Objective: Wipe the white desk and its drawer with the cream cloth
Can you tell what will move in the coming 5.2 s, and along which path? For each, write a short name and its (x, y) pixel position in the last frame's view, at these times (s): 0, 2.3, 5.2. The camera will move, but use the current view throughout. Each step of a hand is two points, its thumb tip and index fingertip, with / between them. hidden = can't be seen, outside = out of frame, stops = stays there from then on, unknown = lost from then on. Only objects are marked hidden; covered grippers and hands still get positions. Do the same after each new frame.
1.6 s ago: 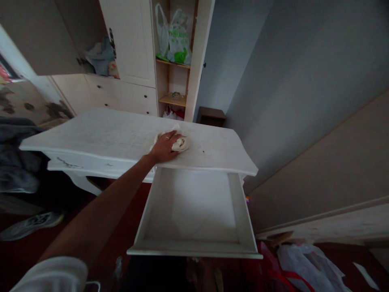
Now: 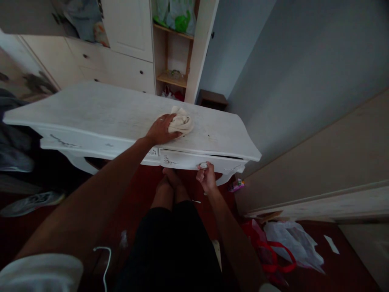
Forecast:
cream cloth: (180, 122) (218, 167) hidden
left hand: (180, 134)/(176, 115) (215, 160)/(215, 157) unknown
right hand: (207, 161)/(200, 168) (240, 133)/(239, 137) (243, 133)/(241, 135)

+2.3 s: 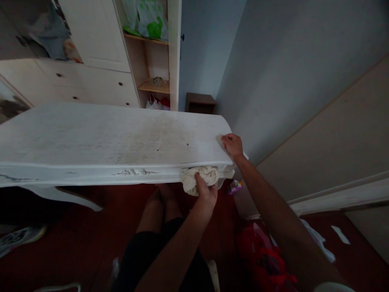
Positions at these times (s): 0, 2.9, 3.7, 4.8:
cream cloth: (204, 178) hidden (164, 135) (163, 140)

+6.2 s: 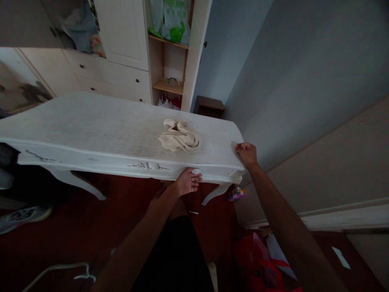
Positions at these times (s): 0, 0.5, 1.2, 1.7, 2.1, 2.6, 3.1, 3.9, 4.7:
cream cloth: (179, 138) (179, 138) (179, 138) (179, 138) (175, 139) (184, 195) (201, 174) (163, 187) (203, 233)
white desk drawer: (196, 172) (197, 176) (197, 201) (193, 207) (194, 210) (196, 214) (190, 209) (196, 209) (194, 207)
left hand: (195, 170)/(201, 176) (196, 180)/(202, 185) (196, 229)/(203, 241) (197, 240)/(201, 255) unknown
right hand: (236, 148)/(244, 152) (236, 148)/(244, 151) (233, 144)/(238, 143) (167, 143)/(183, 117) (173, 150)/(175, 135) (198, 206)/(186, 191) (199, 179)/(208, 169) (163, 199)/(154, 183) (211, 242)/(191, 239)

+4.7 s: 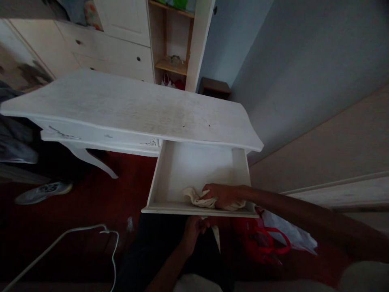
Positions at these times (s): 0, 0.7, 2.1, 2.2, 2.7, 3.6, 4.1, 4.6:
cream cloth: (210, 199) (216, 164) (209, 157) (203, 157) (168, 162) (214, 195) (231, 180) (206, 153)
right hand: (217, 206)/(199, 203) (219, 162)/(214, 160) (215, 160)/(220, 151) (208, 160)/(213, 150) (173, 164)/(170, 153) (225, 199)/(223, 200) (230, 179)/(230, 180) (212, 156)/(214, 148)

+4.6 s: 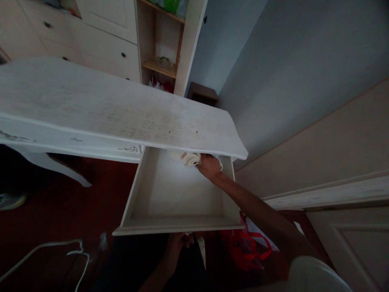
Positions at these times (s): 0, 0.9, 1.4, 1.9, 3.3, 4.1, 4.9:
cream cloth: (193, 160) (127, 159) (125, 241) (208, 228) (193, 127) stops
white desk drawer: (181, 191) (189, 189) (186, 189) (182, 188) (183, 190) (187, 190) (185, 187)
right hand: (199, 164)/(201, 155) (134, 173)/(130, 154) (118, 253)/(111, 243) (220, 238)/(213, 218) (202, 129)/(200, 117) (180, 128)/(194, 123) (184, 128)/(192, 121)

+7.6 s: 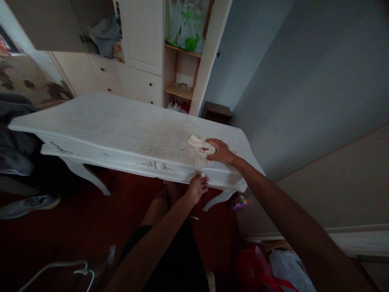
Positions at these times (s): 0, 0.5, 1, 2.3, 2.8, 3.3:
cream cloth: (202, 150) (201, 150) (204, 151) hidden (176, 181) (164, 179)
left hand: (199, 171)/(206, 177) (202, 170)/(205, 179) (163, 148)/(167, 150) (151, 135)/(152, 138) stops
right hand: (208, 157)/(204, 143) (207, 159)/(204, 142) (202, 157)/(221, 140) unknown

